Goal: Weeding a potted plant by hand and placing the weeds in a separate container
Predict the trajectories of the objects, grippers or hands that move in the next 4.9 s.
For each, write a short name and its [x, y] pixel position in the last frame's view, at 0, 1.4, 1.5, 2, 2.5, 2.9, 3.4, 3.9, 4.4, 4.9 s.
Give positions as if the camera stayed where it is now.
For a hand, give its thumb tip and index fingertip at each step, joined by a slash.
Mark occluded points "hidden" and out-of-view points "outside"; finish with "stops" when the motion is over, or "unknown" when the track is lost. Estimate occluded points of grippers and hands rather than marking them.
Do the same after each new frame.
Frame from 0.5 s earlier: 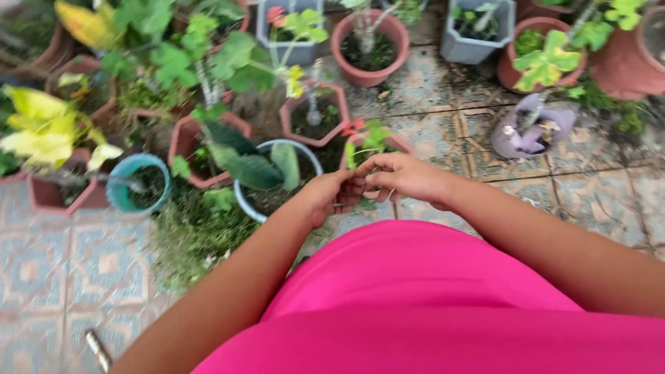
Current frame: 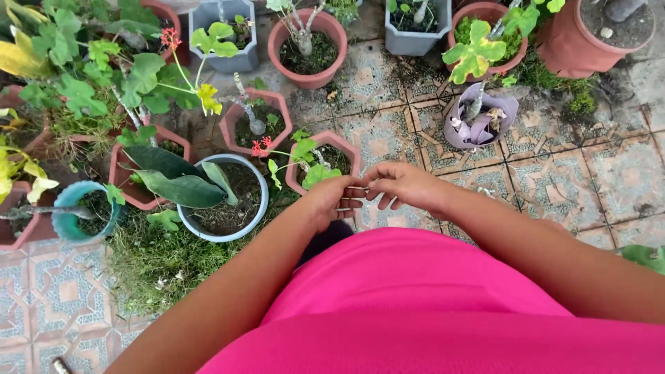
left hand: [355, 180]/[364, 186] [441, 73]/[443, 76] [455, 80]/[456, 85] [479, 84]/[479, 94] [443, 27]/[444, 32] outside outside outside [419, 16]/[415, 19] [411, 38]/[413, 34]
right hand: [373, 186]/[365, 186] [470, 70]/[468, 70] [490, 73]/[484, 79] [504, 64]/[497, 74] [467, 7]/[460, 14] outside outside outside outside [431, 33]/[427, 36]

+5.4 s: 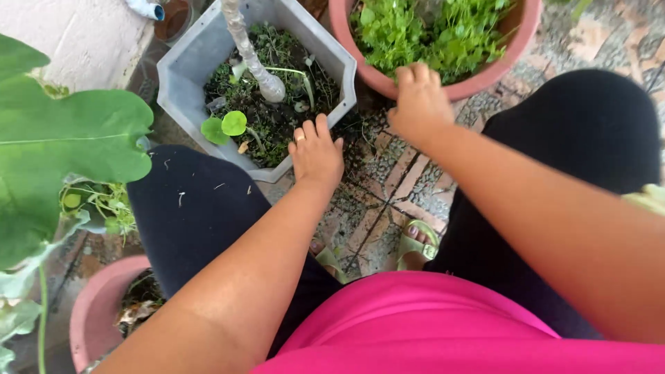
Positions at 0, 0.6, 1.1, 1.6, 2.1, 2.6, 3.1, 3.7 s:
gray octagonal plant pot: [258, 85] [263, 100] [240, 102] [229, 100] [212, 112] [217, 121] [223, 88] [223, 88]
round terracotta pot with leafy weeds: [434, 36] [438, 50] [439, 59] [438, 57] [440, 59] [414, 96] [415, 76] [424, 23]
left hand: [339, 142]/[320, 117] [317, 146]/[319, 123] [260, 161]/[265, 143] [287, 141]/[293, 159] [204, 166]/[214, 162] [216, 153]/[205, 178] [348, 93]/[334, 74] [344, 52]/[335, 43]
right hand: [398, 109]/[402, 73] [418, 112]/[412, 93] [414, 115]/[412, 95] [413, 106]/[408, 91] [411, 109]/[408, 92] [375, 166]/[376, 145] [384, 160]/[379, 143] [397, 153]/[384, 93]

